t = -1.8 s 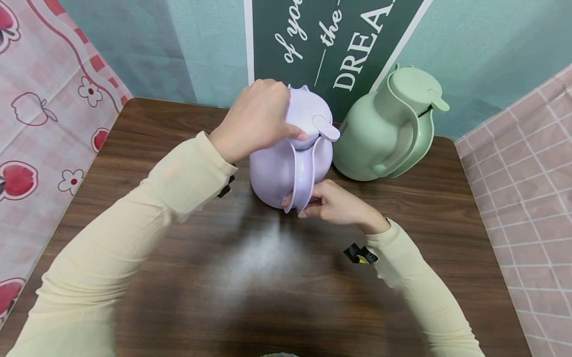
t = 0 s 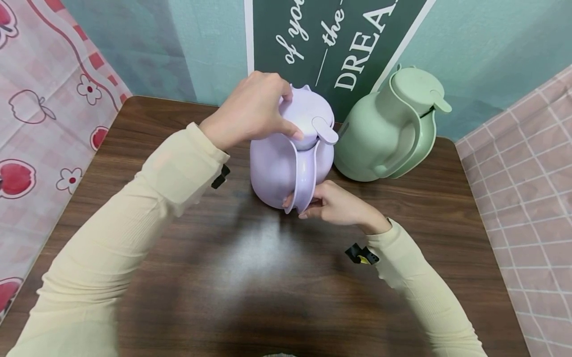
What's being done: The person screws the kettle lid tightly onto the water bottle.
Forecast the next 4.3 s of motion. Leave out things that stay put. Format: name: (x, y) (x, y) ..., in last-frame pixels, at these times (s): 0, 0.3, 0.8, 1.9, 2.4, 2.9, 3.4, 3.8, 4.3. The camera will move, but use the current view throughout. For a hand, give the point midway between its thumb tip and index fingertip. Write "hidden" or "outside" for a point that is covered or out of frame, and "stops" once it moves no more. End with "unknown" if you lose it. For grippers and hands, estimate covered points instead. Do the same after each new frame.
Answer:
left hand: (299, 122) (301, 118) (299, 119) (297, 118) (297, 119) (297, 119) (291, 125) (282, 112) (260, 154)

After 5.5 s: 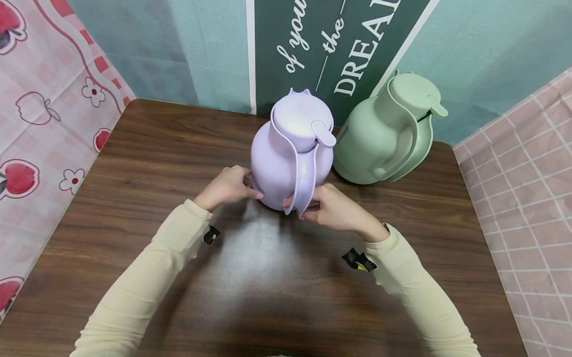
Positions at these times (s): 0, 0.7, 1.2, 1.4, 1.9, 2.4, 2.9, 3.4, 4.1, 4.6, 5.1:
lavender kettle lid: (303, 117) (302, 117) (307, 115) (311, 113) (318, 106) (324, 99) (327, 94) (327, 91) (326, 85) (325, 79) (325, 78)
lavender thermos kettle: (291, 165) (292, 164) (296, 161) (298, 159) (305, 152) (309, 145) (312, 141) (312, 139) (311, 133) (311, 127) (310, 125)
left hand: (262, 193) (265, 192) (273, 190) (275, 187) (279, 179) (283, 172) (287, 165) (287, 162) (286, 155) (286, 146) (285, 142)
right hand: (299, 212) (299, 212) (307, 210) (308, 206) (313, 198) (317, 190) (319, 184) (318, 181) (314, 174) (314, 166) (313, 164)

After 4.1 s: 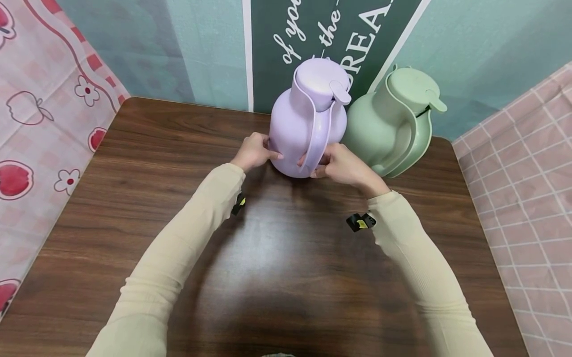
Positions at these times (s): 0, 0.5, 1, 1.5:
left hand: (284, 152) (284, 142) stops

